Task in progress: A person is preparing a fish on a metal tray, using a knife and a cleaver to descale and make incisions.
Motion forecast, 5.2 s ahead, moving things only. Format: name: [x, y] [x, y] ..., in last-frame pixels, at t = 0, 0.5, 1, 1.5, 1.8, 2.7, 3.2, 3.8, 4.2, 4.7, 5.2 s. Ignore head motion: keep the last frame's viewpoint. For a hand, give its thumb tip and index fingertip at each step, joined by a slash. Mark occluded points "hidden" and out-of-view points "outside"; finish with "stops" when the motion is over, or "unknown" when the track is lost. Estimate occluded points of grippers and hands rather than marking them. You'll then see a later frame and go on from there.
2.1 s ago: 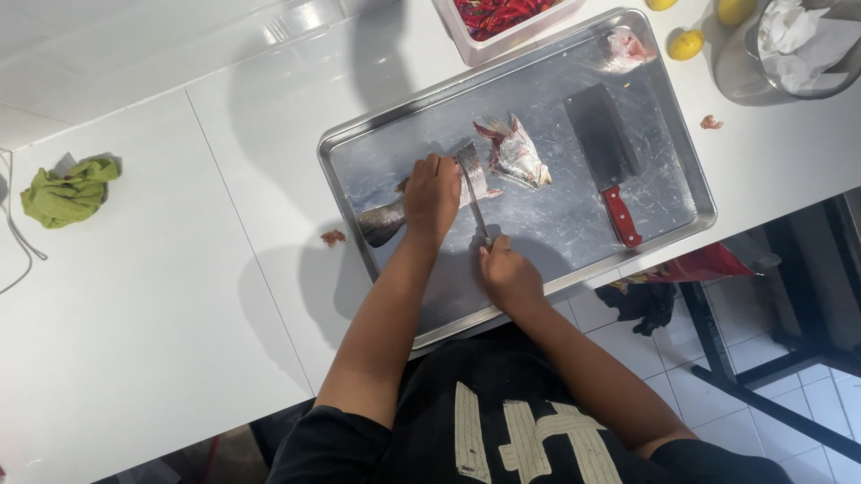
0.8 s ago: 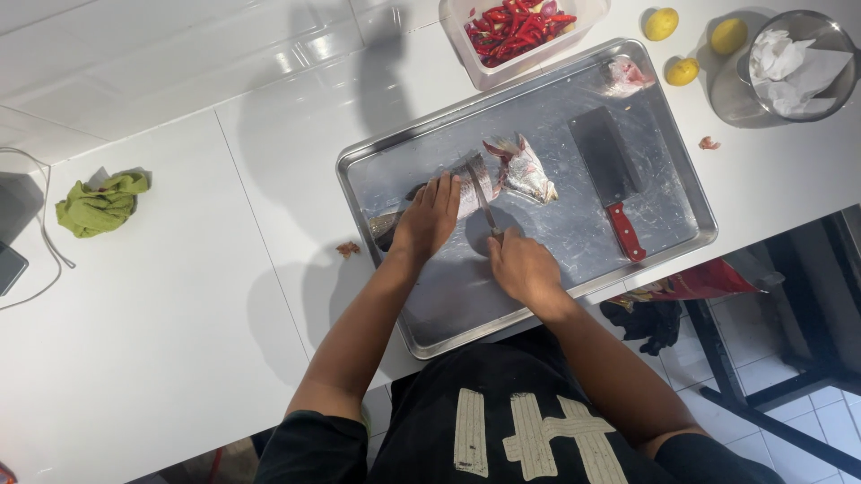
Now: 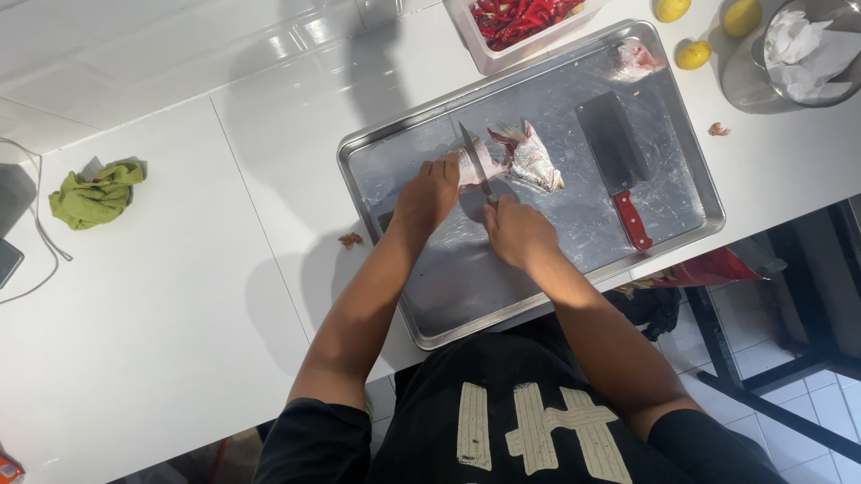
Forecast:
left hand: [457, 187]/[448, 159] [458, 187]/[447, 167] [459, 189]/[449, 168] [458, 188]/[445, 167] [459, 191]/[446, 167] [441, 176]/[435, 173] [449, 168]/[441, 155] [453, 171]/[448, 169] [455, 169]/[448, 170] [470, 178]/[467, 176] [469, 175]/[466, 178]
right hand: [484, 209]/[502, 221] [479, 194]/[499, 208] [476, 190]/[501, 197] [487, 211]/[506, 219] [477, 197]/[496, 200] [475, 207]/[500, 206] [476, 205]/[496, 217] [484, 218]/[509, 224] [481, 217]/[509, 224] [494, 221]/[515, 227] [495, 223]/[517, 225]

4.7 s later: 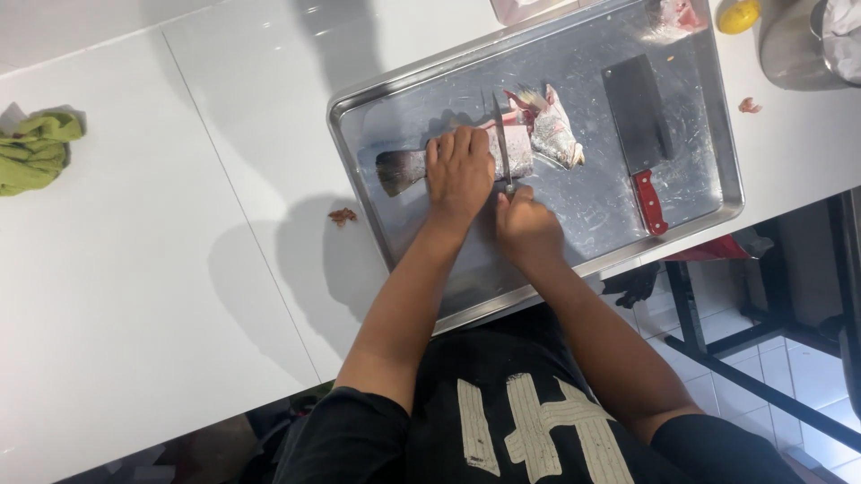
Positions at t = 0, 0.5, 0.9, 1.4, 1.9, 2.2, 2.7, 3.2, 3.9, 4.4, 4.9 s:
headless fish body: [460, 159] [462, 154] [460, 151] [456, 152] [467, 123] [468, 118] [468, 165] [487, 203] [517, 283] [471, 191] [463, 201]
pointed knife with wooden handle: [504, 159] [504, 166] [508, 180] [543, 172] [610, 186] [603, 184] [613, 200] [622, 176] [666, 230] [613, 189] [622, 187]
left hand: [481, 147]/[477, 145] [480, 144]/[477, 147] [477, 141]/[473, 140] [474, 148]/[474, 130] [462, 131]/[458, 114] [462, 127]/[459, 114] [471, 184]/[467, 156] [473, 209]/[507, 189] [511, 313]/[528, 257] [472, 199]/[494, 179] [489, 233]/[473, 192]
right hand: [503, 198]/[524, 204] [501, 198]/[524, 200] [506, 211]/[528, 212] [545, 180]/[555, 207] [608, 184]/[605, 214] [601, 201]/[598, 221] [606, 229]/[597, 248] [609, 207]/[630, 203] [558, 308]/[544, 266] [606, 208]/[642, 199] [620, 221]/[627, 218]

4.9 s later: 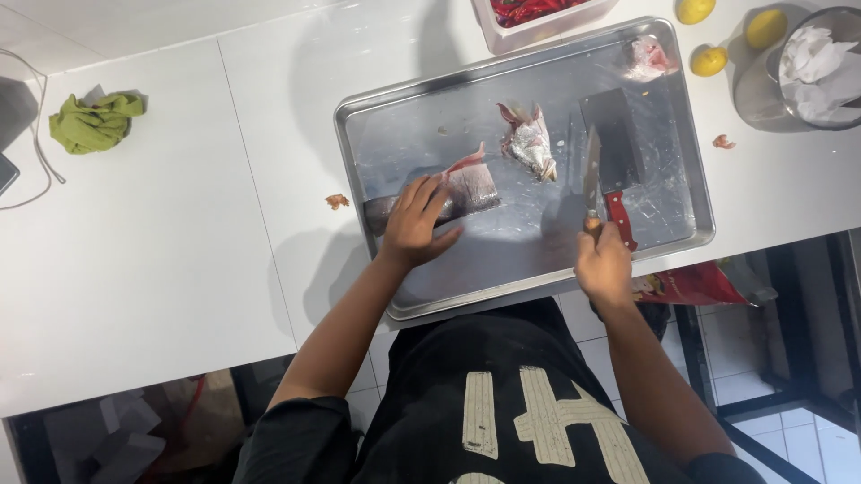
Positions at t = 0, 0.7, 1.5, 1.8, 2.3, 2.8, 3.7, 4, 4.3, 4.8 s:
headless fish body: [441, 196] [444, 198] [436, 148] [436, 160] [442, 174] [445, 178] [443, 169] [442, 168] [450, 158] [441, 159]
pointed knife with wooden handle: [592, 202] [526, 202] [533, 203] [503, 183] [486, 179] [480, 154] [492, 178] [488, 173] [481, 182] [471, 202]
left hand: [462, 228]/[451, 189] [464, 219]/[459, 178] [458, 146]/[438, 111] [472, 160]/[451, 123] [469, 157]/[453, 141] [475, 151]/[455, 155] [467, 140]/[453, 150] [469, 140]/[453, 147] [455, 160]/[431, 149] [473, 220]/[470, 227]
right hand: [586, 231]/[597, 232] [527, 236]/[536, 233] [534, 237]/[543, 235] [508, 212]/[517, 218] [493, 211]/[506, 220] [483, 186]/[502, 194] [495, 203]/[518, 196] [492, 204]/[514, 195] [478, 214]/[496, 206] [596, 217]/[629, 211]

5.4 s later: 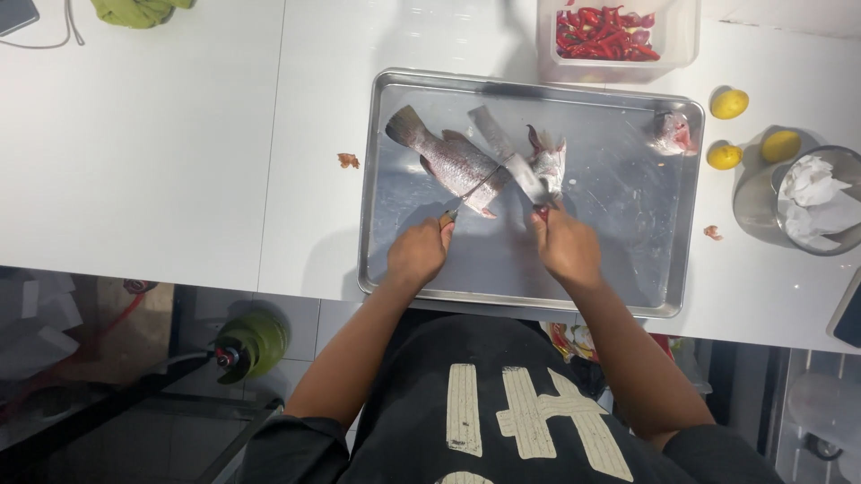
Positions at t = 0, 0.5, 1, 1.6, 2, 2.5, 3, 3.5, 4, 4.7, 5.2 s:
headless fish body: [453, 163] [431, 168] [431, 168] [431, 168] [431, 168] [431, 168] [431, 168] [432, 172] [444, 170] [449, 177] [449, 180]
pointed knife with wooden handle: [457, 206] [446, 206] [446, 215] [448, 212] [445, 215] [445, 218] [448, 219] [464, 221] [478, 221] [478, 219] [474, 227]
red-handled cleaver: [517, 164] [500, 163] [514, 175] [457, 194] [459, 205] [451, 206] [616, 206] stops
left hand: [452, 225]/[434, 240] [444, 222]/[433, 242] [445, 231]/[425, 244] [449, 229]/[429, 243] [443, 232]/[423, 244] [449, 234]/[430, 247] [443, 247]/[436, 257] [441, 266]/[439, 274] [462, 198]/[474, 160] [460, 215]/[458, 169] [465, 216]/[456, 170]
right hand: [534, 207]/[545, 227] [514, 213]/[530, 221] [508, 212]/[522, 233] [497, 236]/[510, 245] [488, 241]/[509, 248] [486, 240]/[504, 247] [608, 257]/[629, 249] [449, 237]/[453, 244] [477, 242]/[466, 240] [473, 235]/[471, 251] [469, 244]/[474, 260]

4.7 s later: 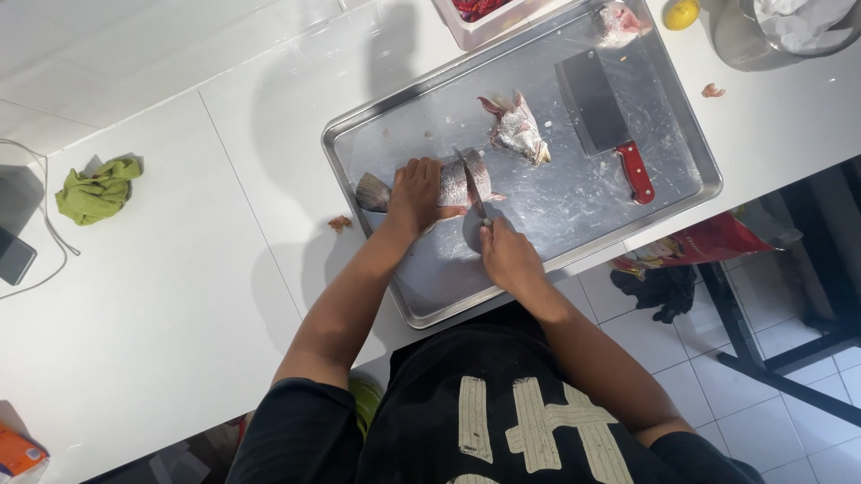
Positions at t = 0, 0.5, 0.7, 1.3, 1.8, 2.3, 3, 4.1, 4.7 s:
headless fish body: [433, 186] [435, 189] [432, 184] [438, 192] [455, 190] [463, 188] [445, 181] [434, 195] [436, 193]
pointed knife with wooden handle: [480, 208] [481, 217] [477, 209] [488, 198] [503, 213] [538, 226] [542, 216] [475, 211] [465, 183]
left hand: [463, 213]/[438, 173] [468, 210]/[437, 174] [466, 207]/[433, 171] [458, 221]/[436, 180] [456, 221]/[457, 186] [458, 227]/[461, 195] [456, 180]/[467, 168] [453, 199]/[448, 170] [444, 195]/[445, 173]
right hand: [483, 226]/[491, 240] [485, 235]/[498, 246] [478, 223]/[493, 233] [492, 226]/[503, 236] [502, 243]/[507, 240] [543, 262]/[549, 261] [547, 253]/[556, 251] [482, 238]/[499, 225] [473, 209]/[489, 208]

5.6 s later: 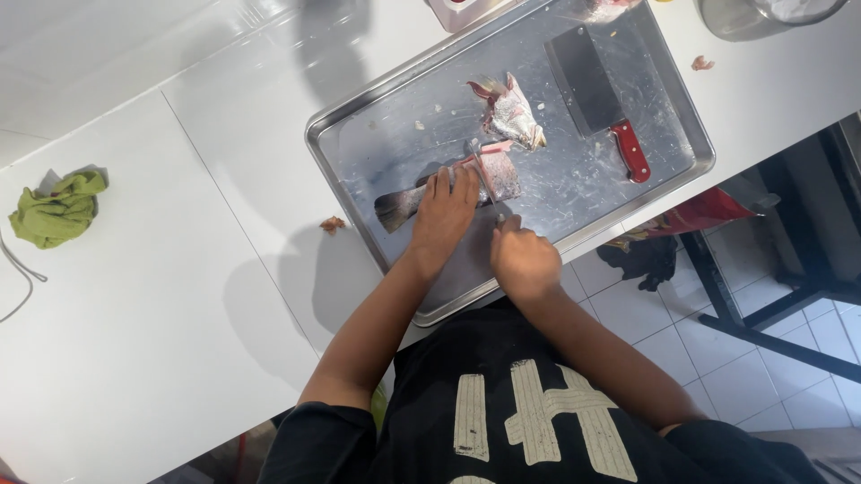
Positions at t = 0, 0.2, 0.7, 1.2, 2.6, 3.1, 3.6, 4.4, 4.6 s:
headless fish body: [452, 187] [456, 188] [459, 187] [461, 189] [468, 200] [478, 217] [475, 198] [435, 193] [435, 202]
pointed knife with wooden handle: [494, 202] [493, 194] [512, 193] [501, 193] [578, 154] [578, 154] [578, 154] [559, 194] [528, 226]
left hand: [467, 185]/[469, 167] [466, 184]/[469, 168] [468, 179]/[471, 165] [469, 182]/[473, 168] [463, 206]/[459, 192] [485, 259]/[487, 233] [488, 232]/[479, 203] [433, 207]/[440, 178] [439, 214]/[443, 185]
right hand: [498, 236]/[517, 226] [497, 225]/[513, 214] [522, 213]/[515, 227] [502, 221]/[515, 210] [501, 214]/[481, 191] [502, 223]/[497, 217] [510, 190]/[490, 168] [567, 239]/[554, 247] [532, 268]/[535, 259]

